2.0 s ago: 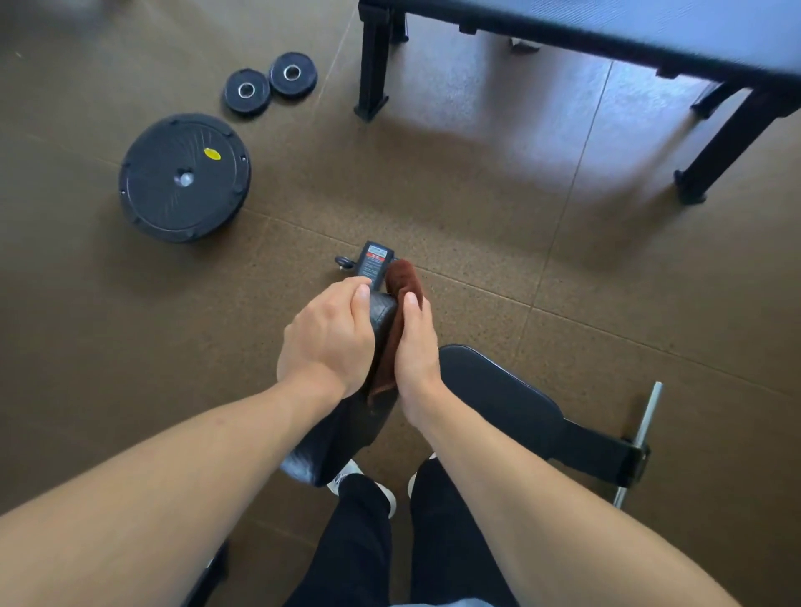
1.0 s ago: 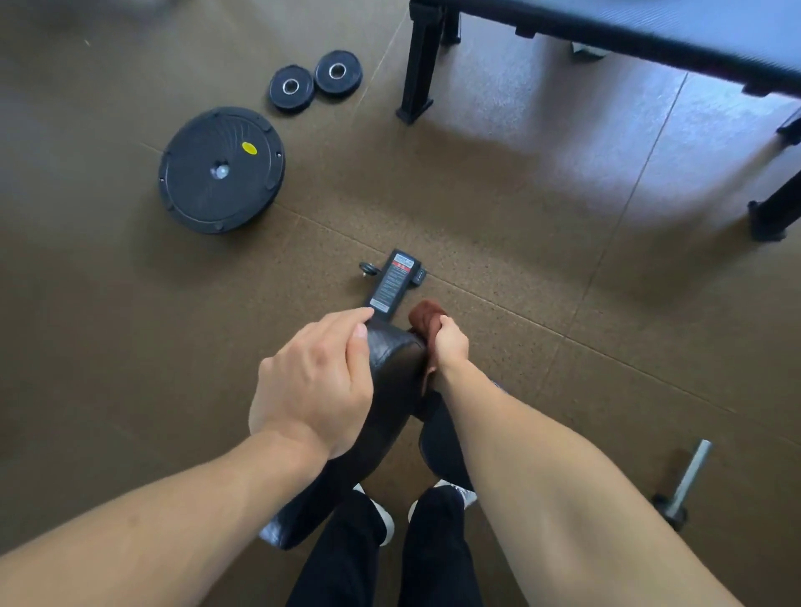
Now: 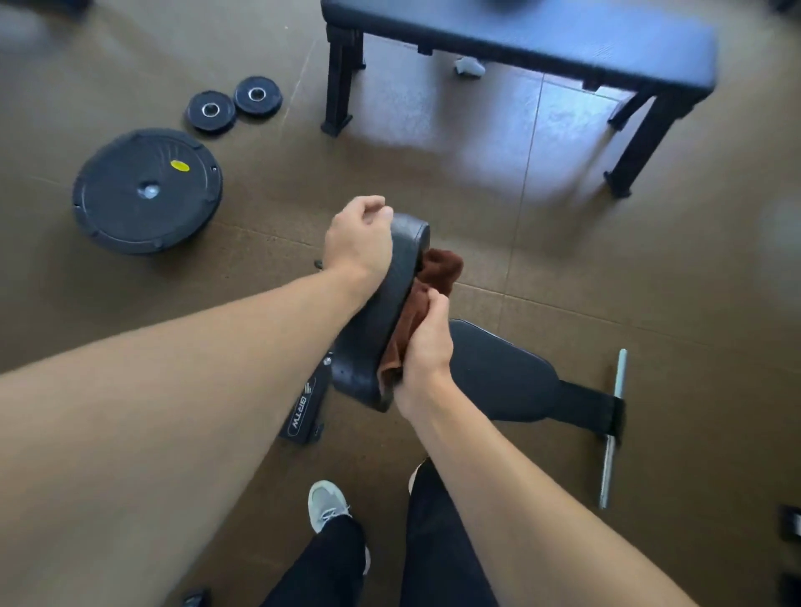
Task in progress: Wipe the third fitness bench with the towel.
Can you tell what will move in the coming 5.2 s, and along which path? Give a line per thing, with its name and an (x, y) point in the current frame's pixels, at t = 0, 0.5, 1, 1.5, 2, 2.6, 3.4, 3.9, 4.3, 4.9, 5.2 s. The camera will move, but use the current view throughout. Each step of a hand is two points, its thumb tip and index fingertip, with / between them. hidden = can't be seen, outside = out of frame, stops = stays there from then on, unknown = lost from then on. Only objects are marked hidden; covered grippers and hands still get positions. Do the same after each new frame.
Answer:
brown towel: (416, 307) (369, 243) (367, 380) (388, 401) (403, 335) (404, 348) (416, 293) (433, 265) (433, 282) (423, 336) (416, 325)
left hand: (382, 207)/(386, 203) (230, 408)/(239, 399) (252, 363)/(265, 348) (438, 262)/(422, 208) (422, 237)/(427, 214) (424, 228)/(422, 202) (464, 230)/(427, 242) (460, 208)/(443, 211) (454, 213)/(441, 215) (467, 206)/(449, 216) (451, 220)/(436, 212)
right hand: (425, 288)/(405, 285) (362, 223)/(393, 192) (386, 373)/(417, 352) (428, 392)/(415, 405) (414, 317)/(409, 312) (422, 328)/(413, 320) (437, 271)/(430, 264) (430, 271)/(424, 272) (427, 275)/(411, 296) (431, 326)/(432, 300) (414, 321)/(428, 314)

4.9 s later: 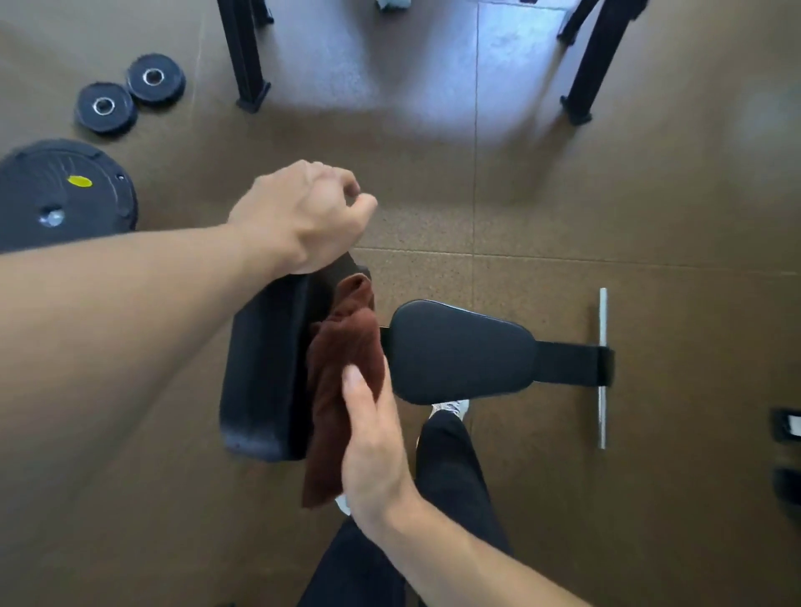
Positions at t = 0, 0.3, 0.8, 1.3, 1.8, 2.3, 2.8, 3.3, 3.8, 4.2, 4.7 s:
brown towel: (338, 375) (355, 336) (425, 413) (427, 329) (411, 303) (375, 385) (429, 374) (399, 317) (449, 369) (436, 328) (495, 342)
left hand: (368, 194)/(358, 206) (357, 212)/(344, 202) (418, 350)/(421, 307) (404, 388)/(389, 350) (398, 399)/(383, 366) (376, 458)/(367, 437) (381, 450)/(376, 420) (370, 425)/(365, 391) (392, 402)/(381, 364) (436, 379)/(411, 339) (435, 390)/(413, 339)
right hand: (342, 365)/(346, 323) (349, 335)/(368, 319) (433, 391)/(419, 396) (418, 362)/(421, 324) (418, 290)/(405, 292) (384, 388)/(368, 376) (421, 407)/(418, 372) (377, 346)/(384, 326) (452, 401)/(443, 373) (428, 304)/(438, 298) (487, 321)/(493, 316)

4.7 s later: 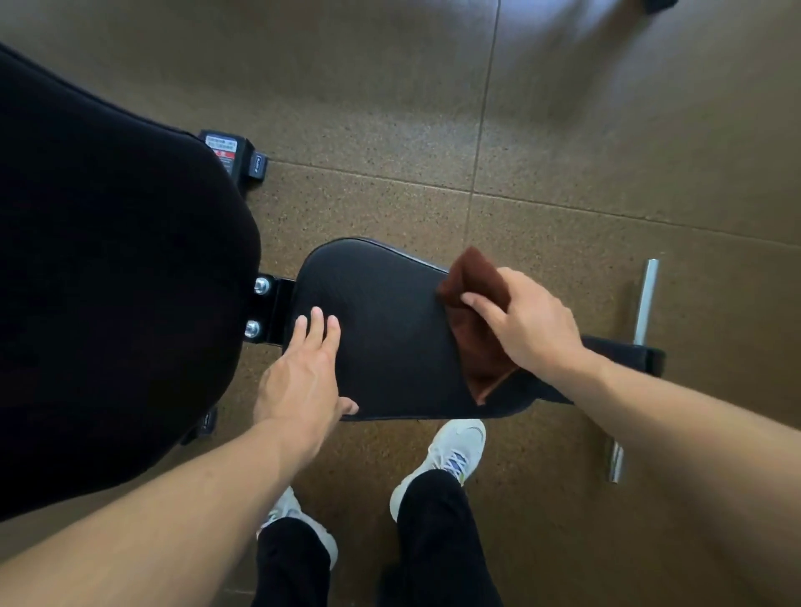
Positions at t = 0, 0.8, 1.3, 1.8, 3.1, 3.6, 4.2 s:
brown towel: (477, 325) (300, 354) (389, 393) (514, 352) (313, 352) (460, 368) outside
left hand: (362, 396)/(333, 304) (242, 470)/(210, 402) (320, 428)/(298, 356) (386, 388)/(376, 263) (347, 511)/(314, 455) (341, 514)/(326, 454) outside
right hand: (466, 287)/(479, 279) (276, 407)/(267, 363) (434, 435)/(376, 412) (512, 343)/(552, 315) (278, 437)/(284, 413) (495, 431)/(442, 391) outside

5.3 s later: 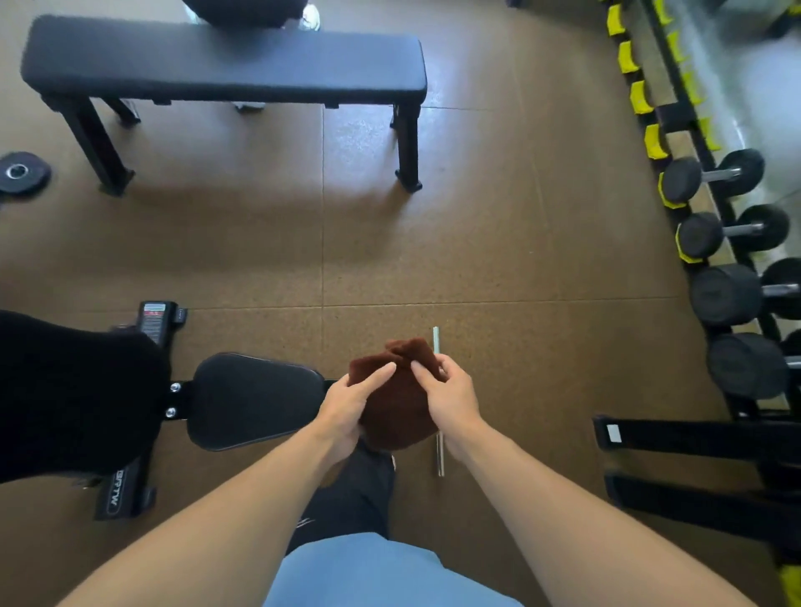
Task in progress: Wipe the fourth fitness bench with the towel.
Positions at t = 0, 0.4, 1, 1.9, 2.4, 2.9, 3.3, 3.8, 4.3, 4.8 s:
brown towel: (396, 395) (492, 286) (564, 150) (452, 37) (401, 60) (375, 56) (401, 53) (366, 54) (348, 44) (403, 72)
left hand: (397, 369)/(391, 369) (496, 291)/(478, 304) (532, 150)/(527, 156) (431, 46)/(432, 53) (387, 68)/(363, 52) (375, 71)/(343, 33) (378, 69)/(343, 31) (375, 64)/(340, 28) (322, 63)/(308, 59) (372, 47)/(364, 37)
right hand: (414, 364)/(412, 366) (503, 260)/(498, 259) (579, 123)/(573, 133) (458, 13)/(459, 14) (392, 61)/(392, 46) (358, 35)/(356, 38) (397, 34)/(396, 42) (356, 31)/(362, 43) (334, 61)/(337, 44) (395, 92)/(394, 79)

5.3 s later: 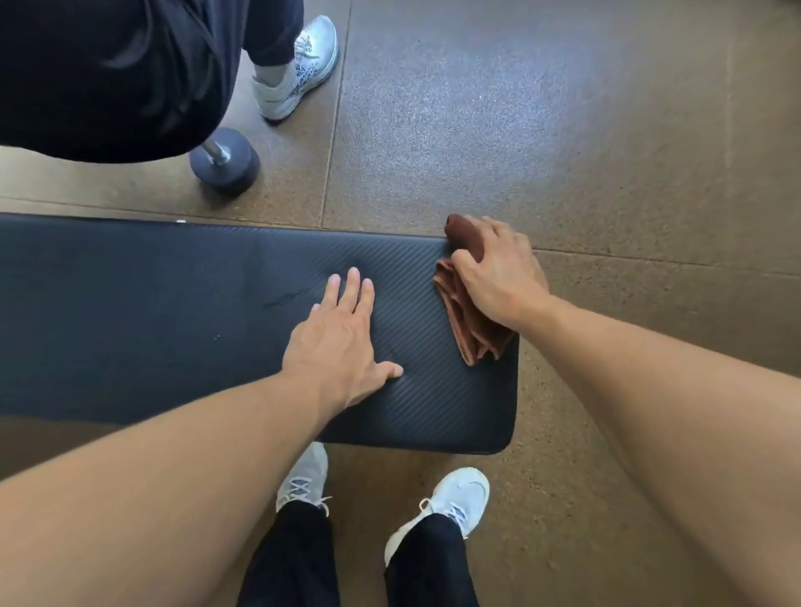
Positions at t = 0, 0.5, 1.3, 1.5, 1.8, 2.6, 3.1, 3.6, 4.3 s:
brown towel: (469, 298) (477, 379) (189, 370) (173, 350) (220, 303) (466, 306) (431, 299) (94, 266) (226, 279)
left hand: (407, 360)/(367, 269) (380, 404)/(369, 334) (106, 501)/(95, 433) (83, 502)/(51, 435) (156, 433)/(132, 365) (333, 383)/(277, 257) (301, 363)/(268, 254) outside (102, 318)/(87, 230)
right hand: (459, 251)/(467, 216) (440, 461)/(458, 390) (117, 415)/(161, 342) (113, 398)/(131, 327) (184, 329)/(183, 267) (479, 256)/(502, 239) (410, 241)/(444, 239) (26, 229)/(86, 216) (192, 231)/(228, 223)

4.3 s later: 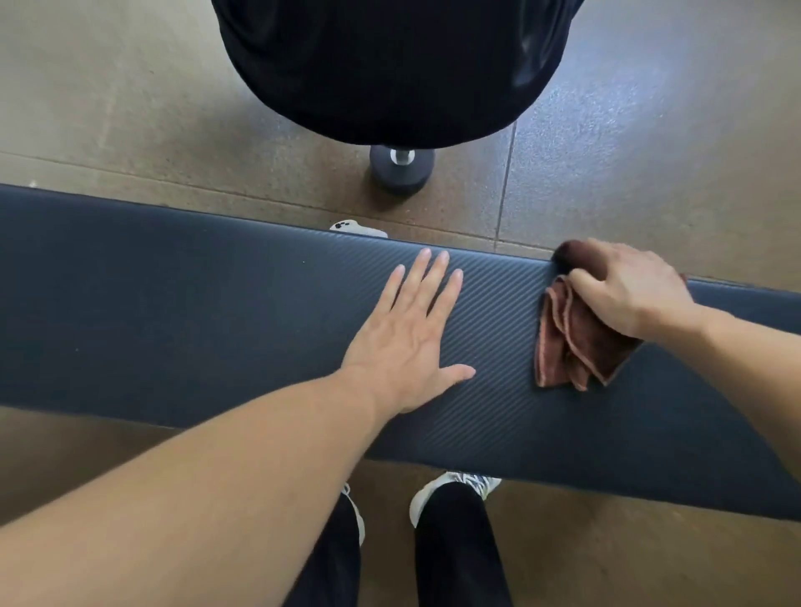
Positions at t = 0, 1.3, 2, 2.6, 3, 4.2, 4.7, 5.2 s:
brown towel: (582, 323) (185, 264) (222, 268) (251, 265) (213, 272) outside (58, 338) outside
left hand: (478, 362)/(456, 263) (66, 302)/(49, 245) (145, 243)/(130, 206) (189, 222)/(157, 250) (73, 239)/(59, 235) outside outside outside
right hand: (568, 272)/(555, 257) (144, 183)/(167, 207) (182, 203)/(225, 221) (265, 215)/(328, 232) (196, 199)/(248, 222) outside (85, 416)/(19, 384) outside

